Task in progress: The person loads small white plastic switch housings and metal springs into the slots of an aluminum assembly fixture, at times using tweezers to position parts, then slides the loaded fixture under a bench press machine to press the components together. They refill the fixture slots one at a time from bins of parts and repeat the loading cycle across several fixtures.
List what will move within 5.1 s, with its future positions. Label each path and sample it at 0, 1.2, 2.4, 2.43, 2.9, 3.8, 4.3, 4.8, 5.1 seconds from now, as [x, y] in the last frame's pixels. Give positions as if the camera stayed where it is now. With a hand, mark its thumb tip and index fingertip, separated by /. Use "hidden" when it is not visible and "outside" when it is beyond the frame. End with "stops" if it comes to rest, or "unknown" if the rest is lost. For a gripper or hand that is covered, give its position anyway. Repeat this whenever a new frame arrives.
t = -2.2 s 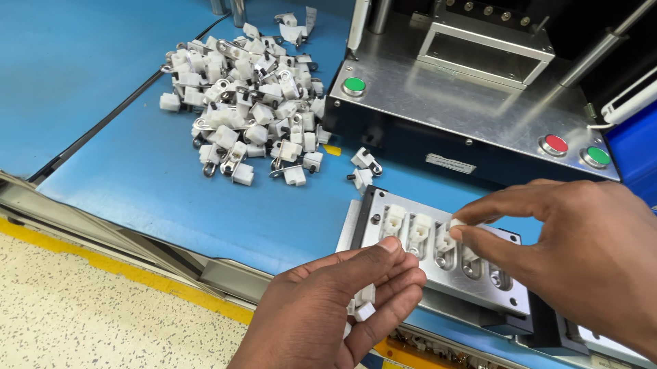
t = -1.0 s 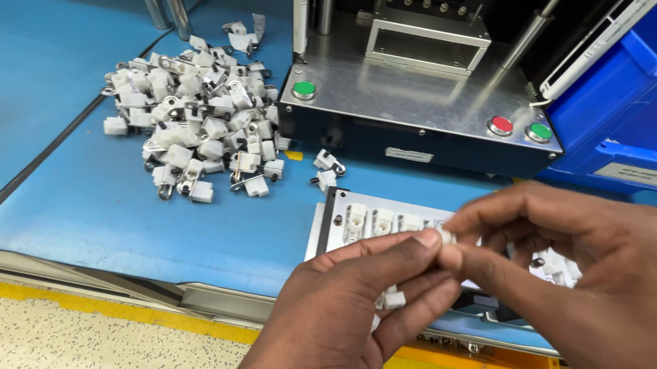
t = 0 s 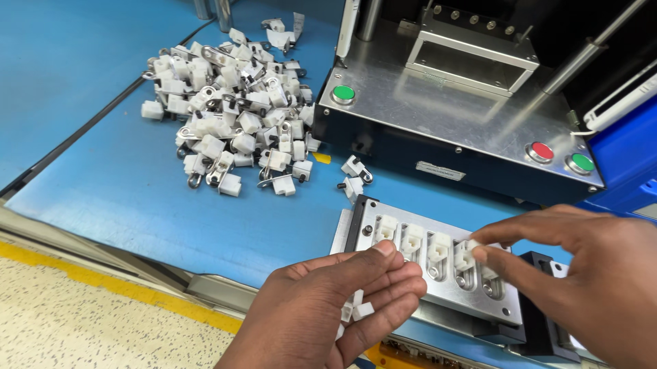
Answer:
handful of small white plastic caps: [354, 310] [303, 286] [419, 314] [417, 313] [408, 339] [421, 305] outside [491, 365] [479, 358]
small white plastic cap: [469, 247] [484, 250] [472, 251] stops
small white plastic cap: hidden hidden hidden hidden hidden hidden [563, 343] [572, 272] [559, 278]
left hand: [381, 247]/[390, 265] [308, 218]/[338, 239] [509, 323]/[495, 333] [510, 319]/[498, 330] [454, 274]/[458, 299] [426, 258]/[420, 253] [538, 340]/[539, 357] [517, 301]/[530, 316] [505, 292]/[521, 308]
right hand: [481, 263]/[489, 252] [494, 245]/[511, 232] [532, 353]/[515, 317] [531, 350]/[512, 314] [499, 262]/[505, 250] [485, 321]/[472, 274] [578, 356]/[571, 324] [581, 288]/[583, 275] [569, 294]/[572, 277]

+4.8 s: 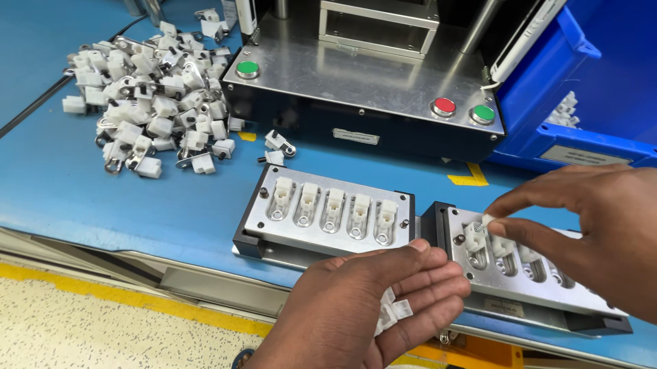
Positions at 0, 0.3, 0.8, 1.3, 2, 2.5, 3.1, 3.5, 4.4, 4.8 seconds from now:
handful of small white plastic caps: [391, 310] [379, 304] [396, 266] [440, 333] [410, 316] [378, 299] [429, 280] [422, 283] [408, 287] [406, 263]
small white plastic cap: [488, 220] [479, 228] stops
small white plastic cap: hidden hidden hidden [516, 282] [503, 226] [502, 234] stops
small white plastic cap: hidden hidden hidden hidden hidden hidden [451, 269] [484, 257] [527, 241] [529, 243]
left hand: [413, 247]/[432, 262] [400, 240]/[422, 255] [359, 194]/[418, 214] [496, 264]/[506, 289] [443, 249]/[461, 275] [403, 232]/[424, 249] [423, 209]/[454, 241] [526, 281]/[536, 303] [426, 222]/[441, 237] [385, 178]/[450, 217]
right hand: [493, 234]/[500, 223] [485, 242]/[492, 227] [480, 237]/[483, 211] [533, 296]/[522, 270] [512, 240]/[520, 224] [511, 242]/[518, 225] [494, 279]/[482, 250] [568, 298]/[556, 276] [540, 250]/[546, 243] [535, 244]/[558, 213]

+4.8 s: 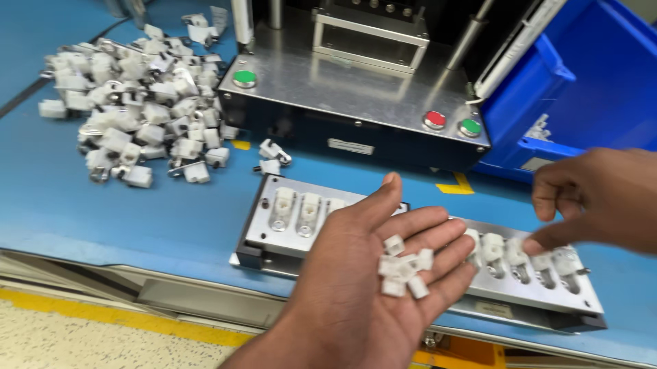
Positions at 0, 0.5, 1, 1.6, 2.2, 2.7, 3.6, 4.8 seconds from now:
handful of small white plastic caps: [404, 270] hidden hidden hidden [437, 277] [455, 273] [484, 329] [480, 351]
small white plastic cap: hidden hidden [555, 250] [536, 253] hidden hidden [540, 254] [540, 254]
small white plastic cap: hidden hidden hidden hidden hidden [468, 278] [545, 254] [565, 259]
left hand: [384, 188]/[444, 225] [483, 266]/[500, 287] [512, 267]/[515, 287] [466, 259]/[478, 278] [419, 198]/[479, 235] [463, 211]/[464, 217] [503, 247]/[539, 287] [483, 256]/[518, 294]
right hand: [518, 249]/[537, 219] [512, 287]/[507, 268] [555, 254]/[552, 246] [538, 261]/[547, 250] [537, 255]/[561, 231] [494, 295]/[503, 278] [551, 259]/[553, 245] [546, 335]/[536, 302]

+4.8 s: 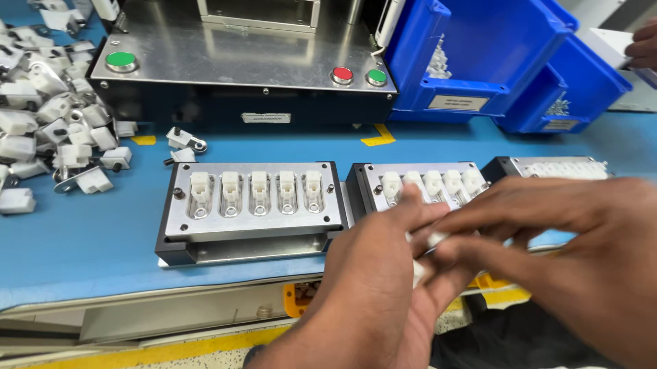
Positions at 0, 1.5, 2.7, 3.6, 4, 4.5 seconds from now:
small white plastic cap: [436, 240] [518, 174] [536, 169] stops
left hand: [404, 189]/[440, 215] [472, 199]/[487, 210] [529, 196]/[535, 218] [499, 186]/[514, 203] [498, 187]/[511, 199] [475, 186]/[492, 199]
right hand: [465, 242]/[453, 217] [524, 177]/[525, 168] [543, 226]/[541, 207] [541, 175]/[538, 168] [557, 173]/[546, 165] [554, 176]/[543, 167]

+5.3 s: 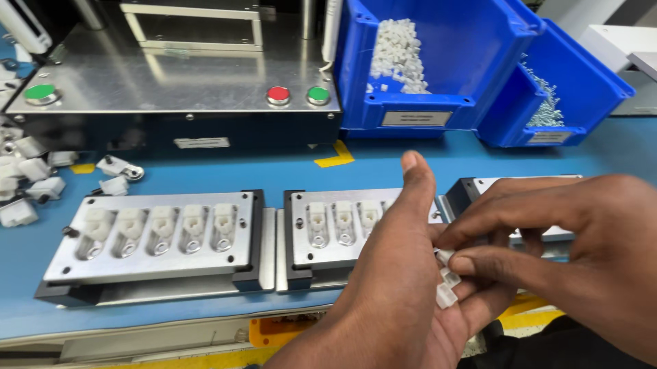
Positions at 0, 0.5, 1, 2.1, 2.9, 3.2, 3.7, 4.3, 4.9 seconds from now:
handful of small white plastic caps: [447, 287] hidden hidden [469, 258] hidden hidden hidden hidden hidden
small white plastic cap: [445, 256] [530, 212] [543, 183] hidden [546, 191] stops
small white plastic cap: hidden hidden hidden [459, 246] [565, 217] [576, 182] [567, 189] stops
small white plastic cap: hidden hidden hidden [473, 263] hidden hidden hidden hidden [429, 264]
left hand: [398, 182]/[454, 237] [519, 222]/[527, 243] [467, 224]/[487, 238] [423, 137]/[446, 183] [538, 236]/[546, 254] [490, 233]/[506, 247] [460, 226]/[488, 236] [436, 217]/[463, 225] [434, 167]/[472, 206]
right hand: [461, 264]/[450, 241] [549, 213]/[541, 203] [545, 188]/[546, 183] [479, 254]/[466, 229] [587, 247]/[555, 217] [563, 190]/[563, 178] [550, 194]/[541, 191] [561, 223]/[552, 221] [575, 209]/[571, 176]

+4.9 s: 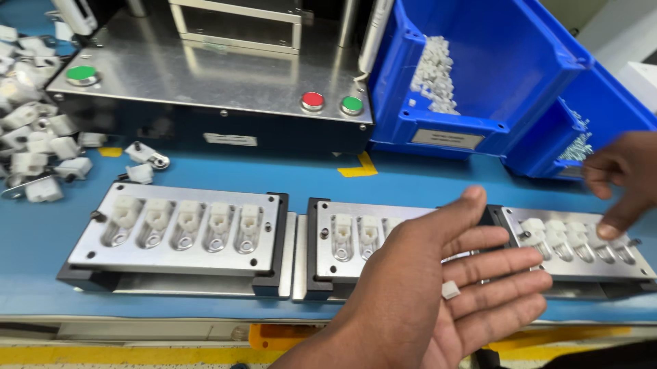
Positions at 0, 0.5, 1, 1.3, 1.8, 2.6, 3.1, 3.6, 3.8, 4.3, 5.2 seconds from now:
small white plastic cap: [450, 290] [492, 256] [576, 308] [629, 220] [611, 224] hidden hidden hidden hidden hidden hidden
white switch housing with metal tab: [620, 246] [620, 246] [620, 246] [620, 246] [620, 246] [620, 239] outside outside outside [634, 216] [551, 206]
white switch housing with metal tab: [598, 243] [598, 243] [598, 243] [598, 243] [598, 243] [598, 243] [598, 243] [627, 215] [653, 226] [656, 190] [484, 169]
white switch housing with metal tab: [558, 240] [558, 240] [558, 240] [558, 240] [558, 240] [558, 240] [558, 240] [558, 240] [540, 232] [478, 205] [347, 173]
white switch housing with metal tab: [537, 239] [537, 239] [537, 239] [537, 239] [537, 239] [537, 239] [532, 243] [528, 246] [511, 245] [458, 240] [333, 215]
left hand: [467, 193]/[498, 236] [489, 191]/[488, 233] [571, 299]/[565, 321] [519, 283]/[517, 299] [493, 267]/[501, 287] [515, 273]/[524, 289] [529, 242]/[523, 220] [557, 183]/[549, 198] [552, 239]/[537, 213] [472, 167]/[476, 193] [374, 165]/[372, 186]
right hand: [595, 248]/[594, 213] [511, 279]/[504, 251] [591, 309]/[574, 290] [602, 223]/[594, 228] [568, 239]/[559, 253] [607, 248]/[593, 216] [615, 233]/[618, 208] [580, 247]/[584, 225] [584, 245]/[587, 224] [558, 209]/[558, 184] [493, 182]/[482, 168]

